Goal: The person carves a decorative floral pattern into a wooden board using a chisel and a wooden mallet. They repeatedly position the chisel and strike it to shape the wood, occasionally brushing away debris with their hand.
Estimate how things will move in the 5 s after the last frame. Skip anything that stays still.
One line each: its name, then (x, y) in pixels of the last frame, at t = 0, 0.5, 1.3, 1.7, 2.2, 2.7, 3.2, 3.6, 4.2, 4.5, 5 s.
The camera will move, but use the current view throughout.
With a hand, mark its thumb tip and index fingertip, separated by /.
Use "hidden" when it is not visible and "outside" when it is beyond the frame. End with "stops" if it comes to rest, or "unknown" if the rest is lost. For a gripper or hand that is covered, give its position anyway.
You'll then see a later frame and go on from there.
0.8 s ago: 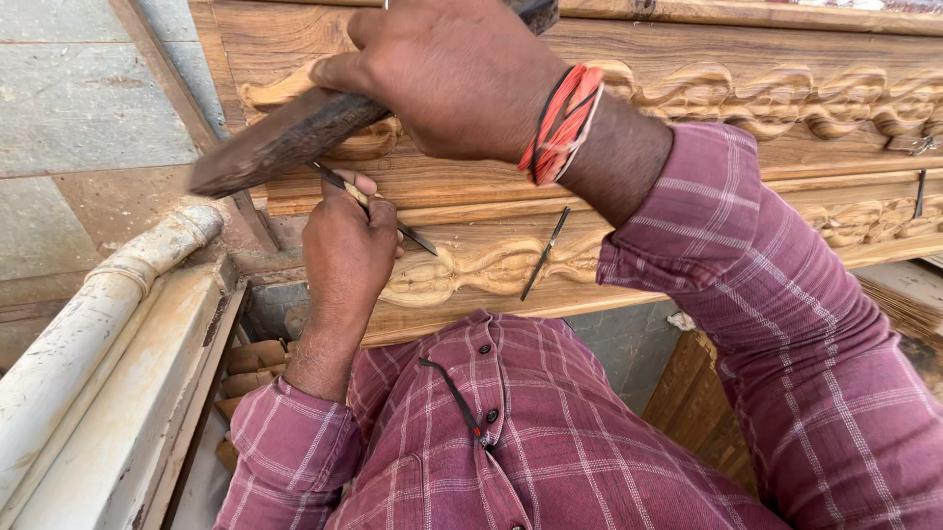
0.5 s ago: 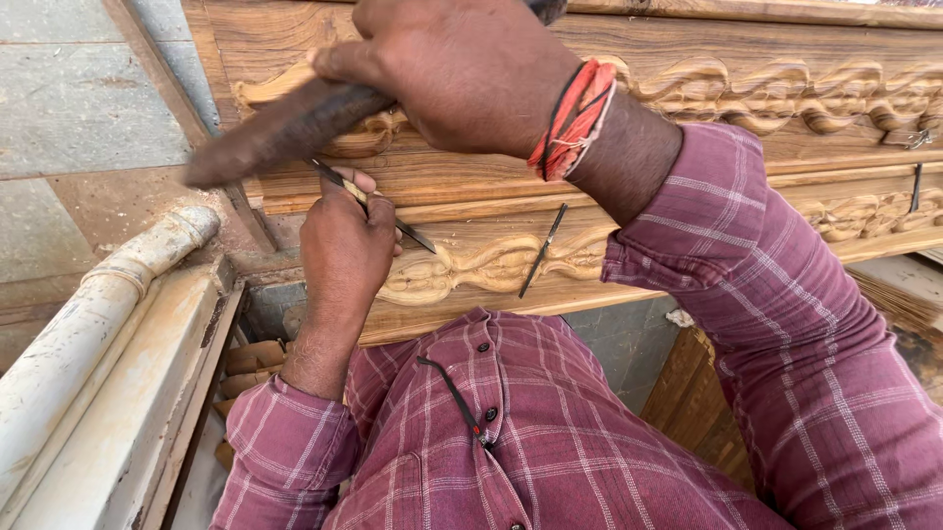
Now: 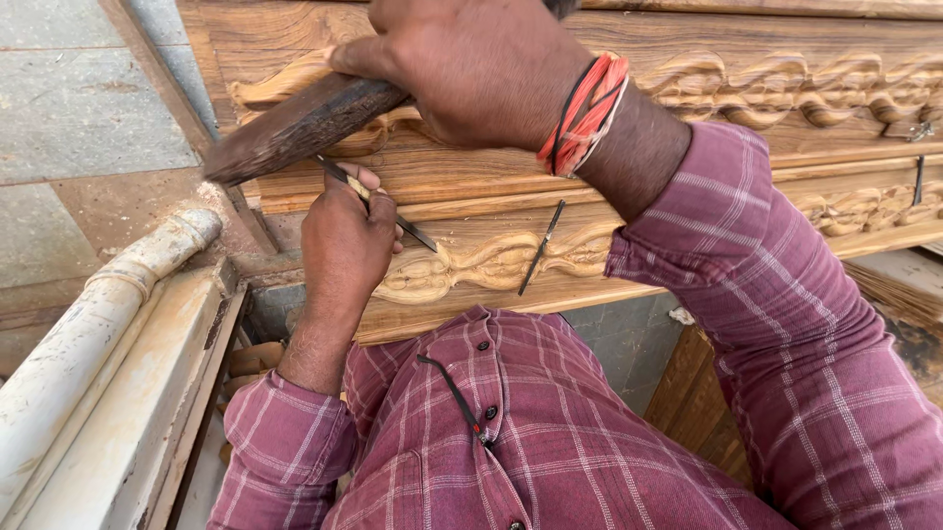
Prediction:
dark wooden mallet: (376, 88) (443, 87) (639, 206) (639, 237) (582, 301) (522, 312) (666, 236) (670, 224) (669, 241) stops
flat chisel with cream band: (374, 203) (412, 205) (367, 220) (423, 284) (445, 312) (453, 309) (364, 328) (399, 317) (528, 196) stops
thin dark metal chisel: (541, 247) (541, 247) (541, 247) (541, 247) (541, 247) (541, 247) (541, 247) (541, 247) (546, 243) (596, 269) (589, 231)
left hand: (384, 193)/(371, 184) (417, 196)/(406, 186) (367, 205)/(381, 194) (424, 279)/(427, 270) (456, 304)/(455, 294) (461, 300)/(454, 283) (360, 306)/(365, 295) (405, 307)/(399, 280) (520, 202)/(516, 160) (376, 291)/(374, 267) (425, 337)/(411, 308)
right hand: (394, 84)/(339, 53) (464, 90)/(416, 47) (621, 267)/(627, 245) (622, 290)/(629, 266) (589, 369)/(621, 324) (557, 382)/(569, 323) (651, 284)/(682, 264) (653, 266)/(697, 248) (536, 268)/(542, 275) (591, 288)/(584, 289) (589, 257)/(586, 252)

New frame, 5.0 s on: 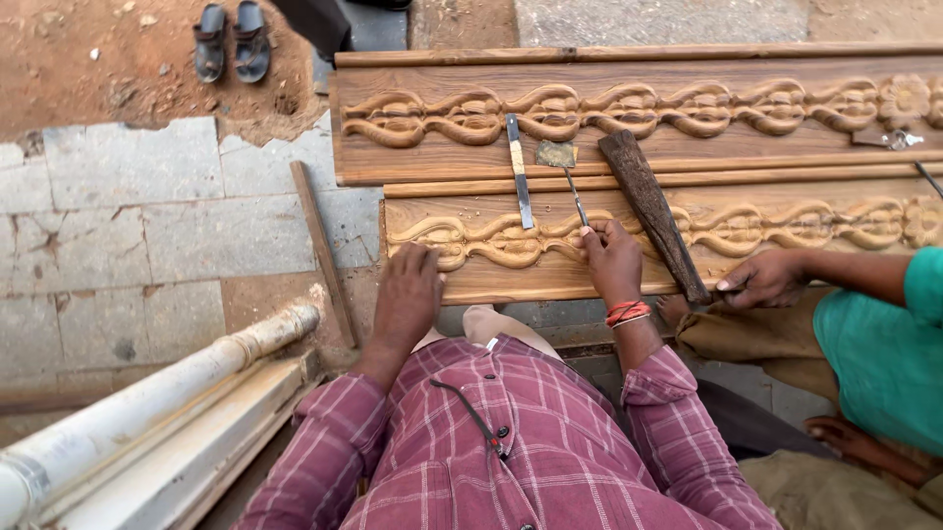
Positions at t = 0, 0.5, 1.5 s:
thin dark metal chisel: (579, 208) (518, 210) (382, 215)
left hand: (441, 279)/(431, 250) (408, 281)/(419, 267) (387, 227)/(390, 224)
right hand: (583, 229)/(582, 230) (495, 287)/(487, 286) (468, 323)/(465, 315)

